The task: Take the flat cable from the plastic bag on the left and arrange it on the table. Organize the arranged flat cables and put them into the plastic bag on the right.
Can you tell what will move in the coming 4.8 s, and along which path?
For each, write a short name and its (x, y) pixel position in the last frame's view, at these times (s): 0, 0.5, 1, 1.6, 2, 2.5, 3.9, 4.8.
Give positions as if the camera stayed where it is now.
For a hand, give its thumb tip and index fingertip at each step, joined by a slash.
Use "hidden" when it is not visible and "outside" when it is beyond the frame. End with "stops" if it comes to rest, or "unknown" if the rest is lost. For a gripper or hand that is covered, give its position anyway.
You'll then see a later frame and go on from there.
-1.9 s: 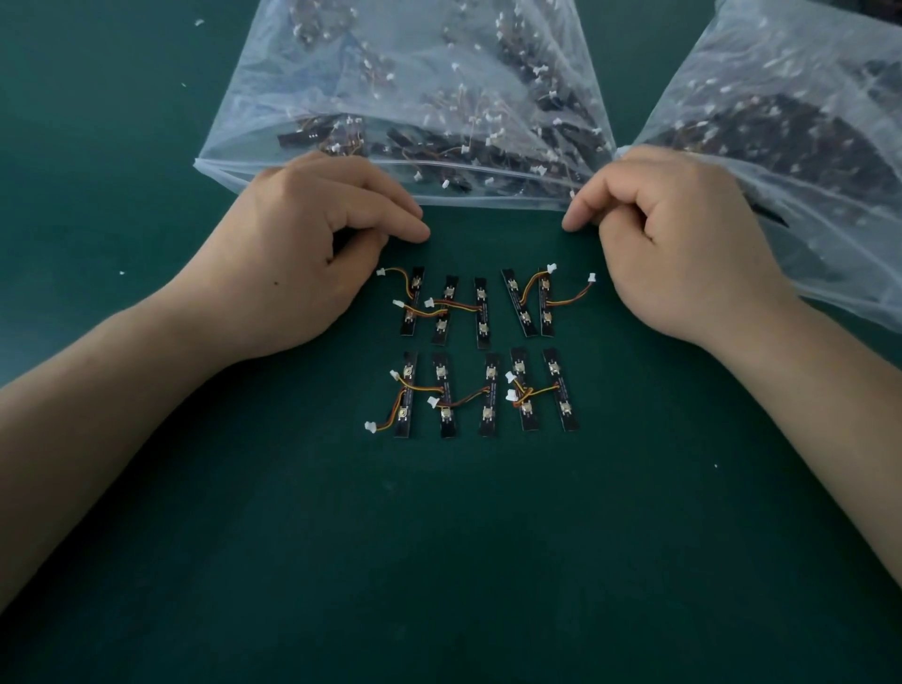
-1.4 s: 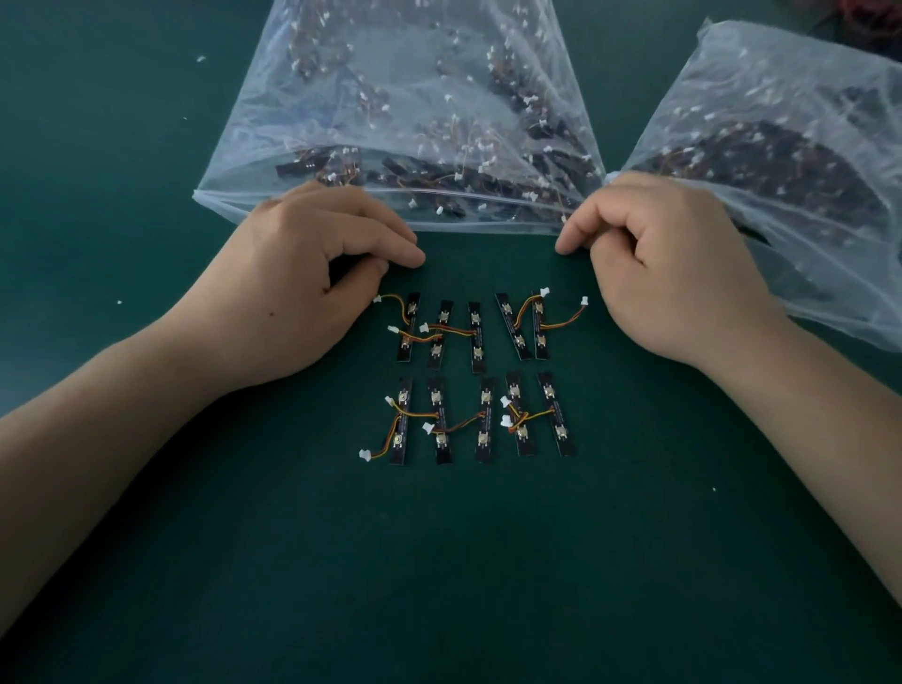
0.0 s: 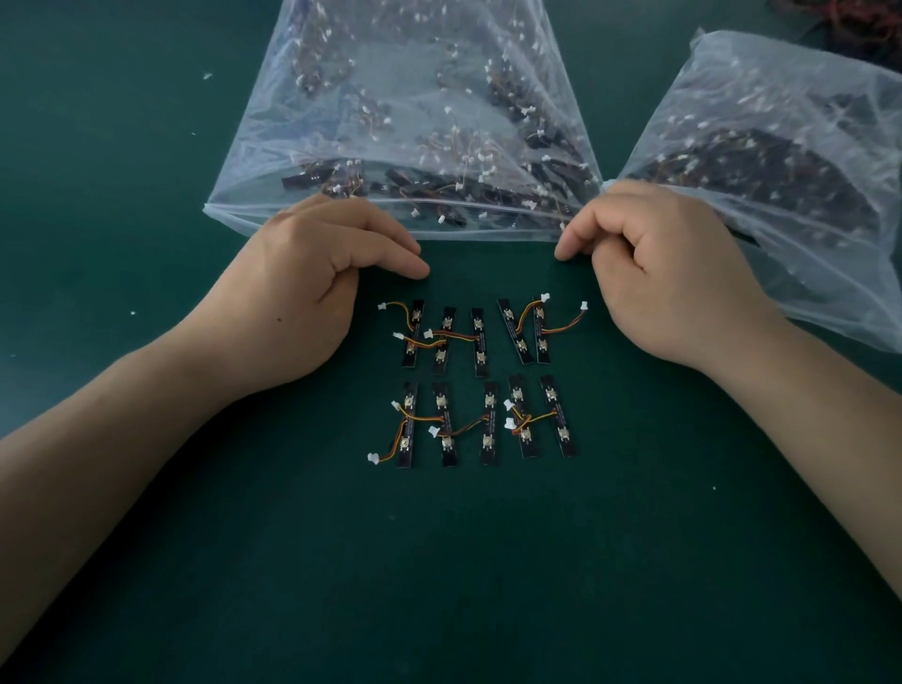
bunch of black flat cables with orange wires: (476, 381) (476, 381) (476, 381) (476, 381) (476, 381) (476, 381) (481, 363) (476, 329)
left hand: (330, 265)/(417, 273) (366, 261)/(420, 273) (342, 264)/(417, 274) (361, 265)/(419, 274) (348, 268)/(418, 259) (337, 338)/(342, 331) (460, 360)/(483, 302) (455, 345)/(447, 333)
right hand: (616, 241)/(559, 259) (616, 243)/(559, 261) (615, 242)/(559, 261) (618, 243)/(558, 262) (612, 245)/(560, 262) (622, 304)/(578, 296) (508, 385)/(488, 337) (514, 349)/(519, 314)

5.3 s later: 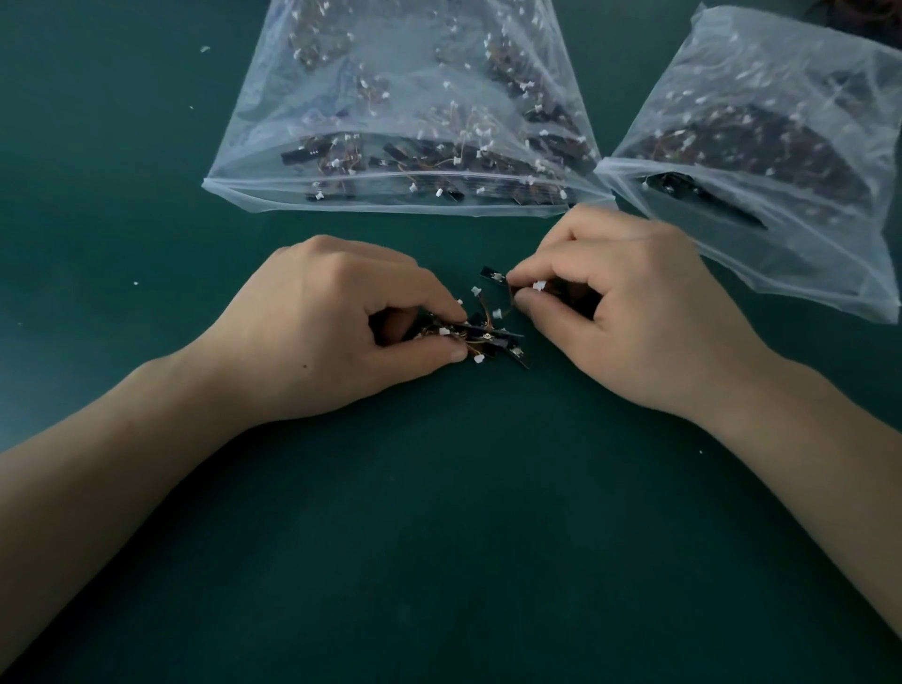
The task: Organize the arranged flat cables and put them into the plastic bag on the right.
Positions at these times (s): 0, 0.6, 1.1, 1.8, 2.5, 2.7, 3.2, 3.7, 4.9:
bunch of black flat cables with orange wires: (472, 333) (479, 322) (486, 321) (479, 310) (480, 288) (482, 284) (481, 286) (483, 287) (489, 291)
left hand: (458, 338)/(457, 324) (447, 345)/(465, 304) (447, 342)/(474, 296) (448, 339)/(471, 272) (433, 298)/(469, 239) (419, 278)/(445, 233) (435, 284)/(453, 267) (442, 254)/(455, 250) (448, 305)/(485, 290)
right hand: (527, 290)/(513, 280) (519, 354)/(512, 305) (544, 336)/(491, 257) (474, 320)/(538, 293) (495, 298)/(513, 299) (496, 295)/(511, 291) (497, 304)/(506, 289) (492, 302)/(485, 275) (522, 282)/(496, 250)

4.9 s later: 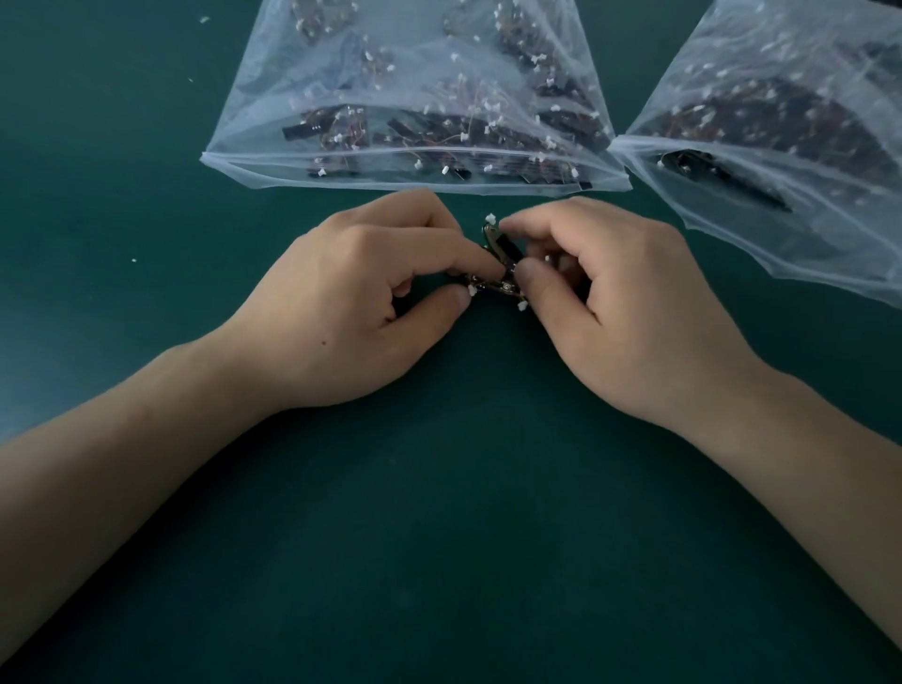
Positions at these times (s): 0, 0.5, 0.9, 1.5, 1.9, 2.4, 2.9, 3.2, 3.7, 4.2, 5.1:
bunch of black flat cables with orange wires: (496, 274) (498, 278) (494, 282) (495, 281) (487, 277) (494, 269) (618, 178) (699, 156) (702, 155) (682, 126) (683, 156)
smaller clear zip bag of cables: (775, 134) (775, 134) (775, 134) (775, 134) (775, 134) (775, 134) (775, 134) (790, 120) (800, 103) (792, 106) (805, 125)
left hand: (454, 286)/(492, 272) (452, 283)/(487, 261) (453, 275)/(488, 265) (455, 293)/(466, 235) (465, 293)/(476, 212) (465, 300)/(475, 216) (460, 291)/(473, 226) (457, 290)/(473, 235) (457, 292)/(476, 241) (460, 291)/(476, 252) (512, 238)/(516, 237)
right hand: (531, 264)/(504, 231) (532, 265)/(511, 262) (504, 290)/(508, 279) (509, 289)/(524, 286) (536, 301)/(532, 292) (548, 297)/(547, 291) (655, 211)/(660, 213) (760, 212)/(768, 170) (742, 186)/(771, 147) (703, 175)/(694, 143) (676, 189)/(675, 210)

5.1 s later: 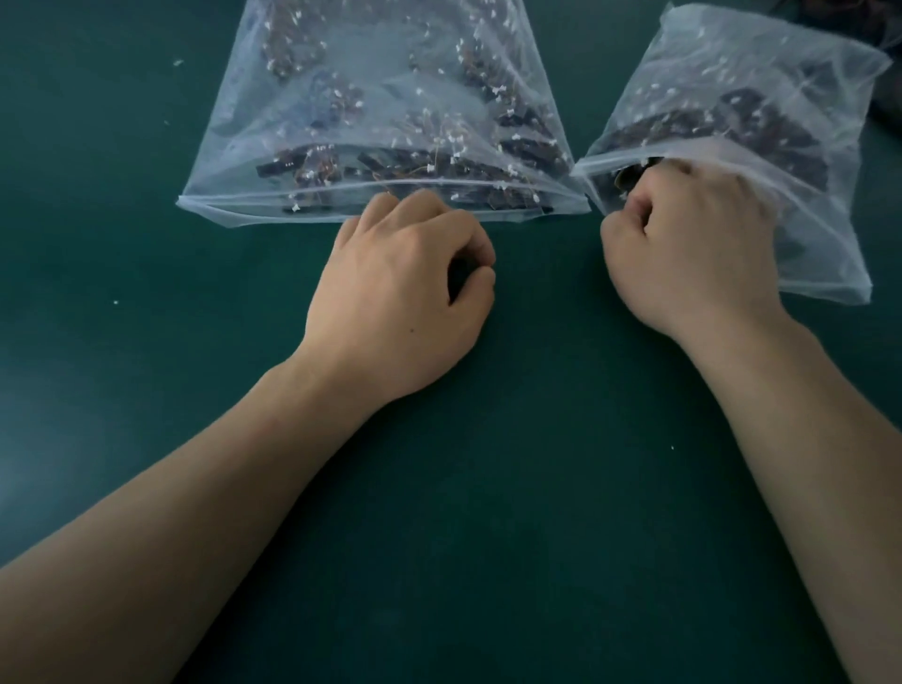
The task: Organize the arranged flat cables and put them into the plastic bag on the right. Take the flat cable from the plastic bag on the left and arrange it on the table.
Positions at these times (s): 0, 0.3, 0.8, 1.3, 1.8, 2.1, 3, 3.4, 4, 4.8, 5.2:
smaller clear zip bag of cables: (741, 147) (732, 145) (737, 148) (731, 143) (739, 143) (734, 142) (722, 157) stops
left hand: (477, 263)/(481, 261) (474, 265)/(477, 249) (475, 260)/(462, 206) (468, 257)/(436, 203) (469, 259)/(440, 203) (471, 261)/(442, 205) (438, 265)/(449, 210) (450, 296)/(438, 232) (455, 245)/(398, 194) (440, 240)/(414, 190) (429, 233)/(425, 192)
right hand: (630, 209)/(632, 227) (618, 217)/(617, 234) (616, 218)/(629, 199) (641, 251)/(634, 194) (675, 187)/(663, 210) (636, 207)/(659, 169) (455, 212)/(462, 223) (510, 250)/(513, 267) (481, 238)/(464, 216) (470, 247)/(471, 187) (469, 246)/(459, 221)

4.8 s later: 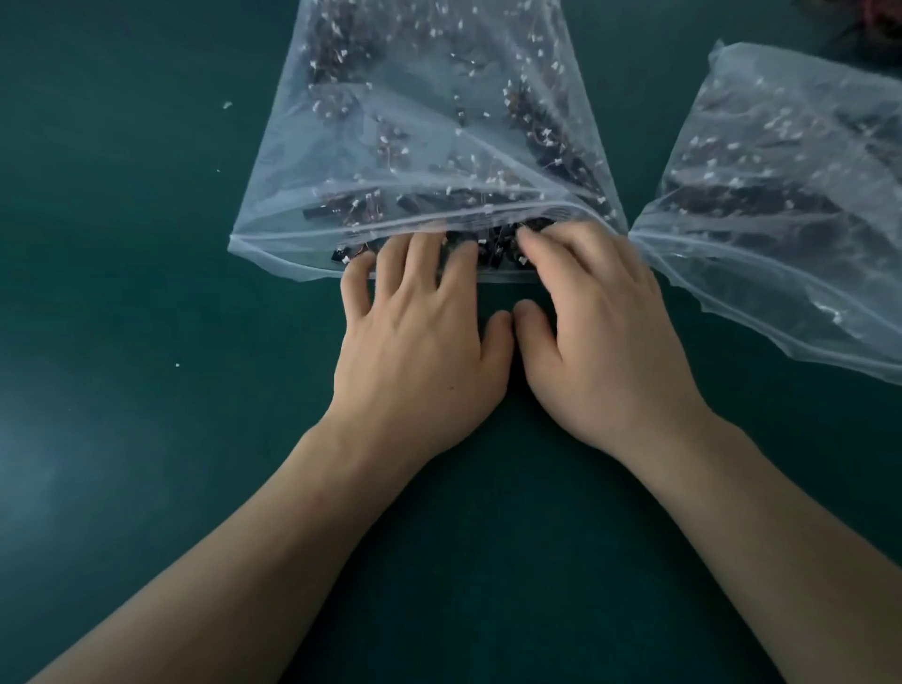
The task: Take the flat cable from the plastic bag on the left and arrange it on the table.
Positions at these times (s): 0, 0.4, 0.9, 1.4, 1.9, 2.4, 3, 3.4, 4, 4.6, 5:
black flat cable with orange wire: hidden hidden hidden hidden hidden hidden (519, 336) (519, 351) (482, 339) hidden hidden
black flat cable with orange wire: hidden hidden hidden hidden hidden hidden hidden hidden hidden (543, 244) (557, 306)
left hand: (500, 303)/(469, 245) (490, 297)/(483, 250) (494, 308)/(497, 247) (505, 294)/(528, 277) (499, 310)/(513, 304) (505, 282)/(520, 299) (507, 325)/(524, 333) (507, 352)/(527, 366) (504, 333)/(506, 340) (492, 334)/(510, 308) (467, 325)/(506, 300)
right hand: (527, 306)/(528, 242) (528, 307)/(515, 277) (534, 300)/(516, 264) (541, 294)/(532, 281) (527, 295)/(516, 292) (532, 286)/(537, 289) (520, 300)/(524, 298) (532, 281)/(527, 301) (523, 309)/(530, 254) (543, 294)/(538, 248) (582, 287)/(570, 272)

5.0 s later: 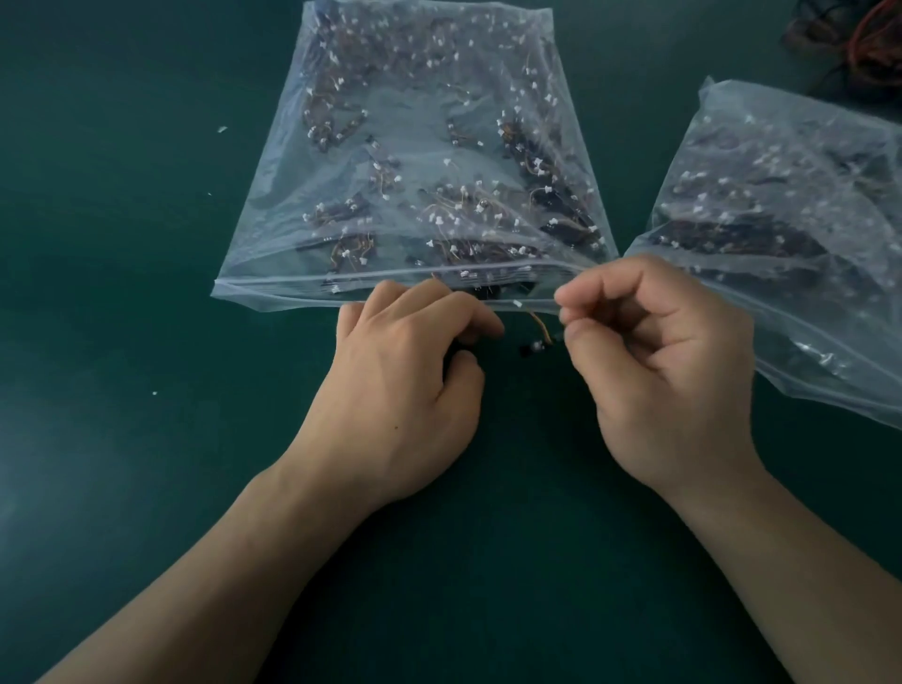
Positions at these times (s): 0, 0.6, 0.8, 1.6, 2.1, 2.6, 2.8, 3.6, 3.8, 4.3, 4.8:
black flat cable with orange wire: hidden (469, 382) (474, 385) (473, 398) (475, 397) (476, 400) (471, 419) stops
black flat cable with orange wire: (547, 341) (530, 377) (534, 381) (520, 409) (508, 406) (506, 416) stops
left hand: (455, 357)/(495, 331) (456, 386)/(478, 357) (461, 396)/(489, 349) (458, 406)/(492, 366) (459, 397)/(493, 365) (476, 391)/(490, 365) (475, 367)/(486, 314) (476, 343)/(462, 269) (483, 351)/(479, 283) (485, 369)/(493, 302) (470, 346)/(477, 290)
right hand: (572, 321)/(560, 307) (540, 372)/(512, 376) (543, 375)/(518, 368) (530, 396)/(501, 382) (517, 393)/(511, 384) (514, 387)/(502, 376) (518, 362)/(514, 306) (493, 379)/(495, 297) (492, 378)/(493, 299) (500, 379)/(496, 303) (485, 371)/(493, 293)

